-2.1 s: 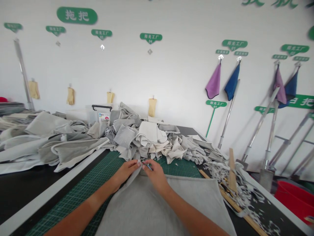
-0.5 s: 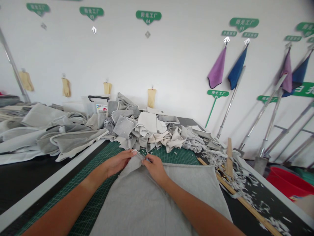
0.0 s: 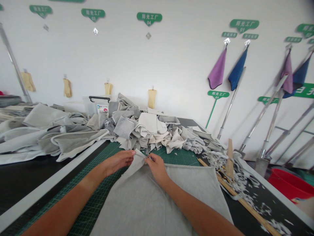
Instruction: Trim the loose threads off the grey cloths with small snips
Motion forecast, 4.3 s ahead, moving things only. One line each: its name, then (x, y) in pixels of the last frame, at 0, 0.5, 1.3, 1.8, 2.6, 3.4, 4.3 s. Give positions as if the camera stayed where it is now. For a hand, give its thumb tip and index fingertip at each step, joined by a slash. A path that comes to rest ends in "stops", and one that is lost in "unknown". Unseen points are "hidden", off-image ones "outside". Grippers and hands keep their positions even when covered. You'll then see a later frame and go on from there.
right hand: (148, 159)/(149, 164) (149, 159)/(150, 163) (149, 159)/(150, 163) (148, 159)/(150, 163) (148, 158)/(149, 162) (144, 157)/(145, 159) (146, 158)/(145, 161)

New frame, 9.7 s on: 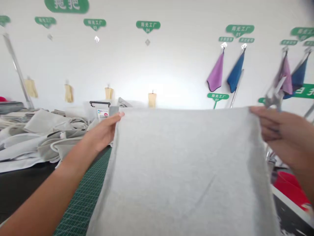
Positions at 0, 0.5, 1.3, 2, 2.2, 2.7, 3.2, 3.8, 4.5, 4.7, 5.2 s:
large grey hemmed cloth: (186, 177) (165, 195) (157, 203) (157, 207) stops
small blue-handled snips: (274, 100) (211, 135) (162, 163) (165, 160) (165, 159) (163, 162) stops
left hand: (125, 115)/(129, 117) (144, 149)/(146, 151) (152, 163)/(153, 166) (151, 162)/(152, 164) (150, 162)/(151, 163) (153, 162)/(155, 161) (152, 163)/(154, 164) (153, 164)/(154, 164) (153, 164)/(154, 165) (152, 163)/(154, 164) (152, 162)/(153, 162)
right hand: (243, 117)/(254, 126) (201, 158)/(204, 163) (156, 163)/(155, 163) (159, 162)/(163, 165) (160, 160)/(164, 164) (156, 163)/(158, 165) (156, 163)/(158, 169) (156, 164)/(159, 166) (155, 166)/(157, 167) (155, 166)/(159, 168) (155, 163)/(155, 166)

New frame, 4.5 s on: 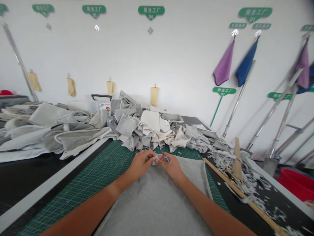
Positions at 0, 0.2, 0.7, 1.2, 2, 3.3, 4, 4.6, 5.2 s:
small blue-handled snips: (165, 157) (164, 156) (164, 157) (165, 156) (162, 157) (160, 158) (159, 158) (159, 159) (164, 156)

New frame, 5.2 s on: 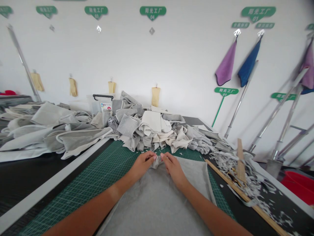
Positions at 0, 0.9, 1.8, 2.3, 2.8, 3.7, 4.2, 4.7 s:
large grey hemmed cloth: (159, 200) (168, 191) (179, 174) (197, 142) (184, 123) (191, 166) (90, 111) (81, 134)
small blue-handled snips: (165, 157) (204, 162) (236, 127) outside outside (224, 123) (213, 145) (207, 158)
left hand: (156, 157)/(158, 159) (142, 138)/(142, 138) (127, 108)/(127, 109) (93, 45)/(97, 35) (96, 32)/(102, 30) (177, 155)/(180, 156) (85, 116)/(80, 102) (87, 146)/(89, 141)
right hand: (162, 155)/(162, 162) (198, 162)/(203, 166) (224, 128)/(226, 132) (289, 64)/(304, 74) (293, 49)/outside (214, 125)/(225, 139) unknown

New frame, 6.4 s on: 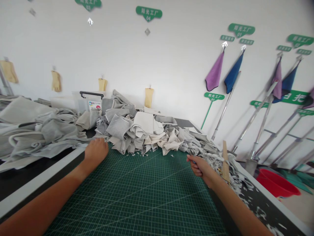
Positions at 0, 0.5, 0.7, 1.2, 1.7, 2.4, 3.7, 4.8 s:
small blue-handled snips: (191, 159) (187, 148) (186, 144) (184, 137) (196, 117) (177, 169) (181, 171) (176, 174)
crumpled grey cloth: (188, 140) (188, 140) (187, 139) (184, 138) (188, 129) (154, 183) (151, 174) (142, 176)

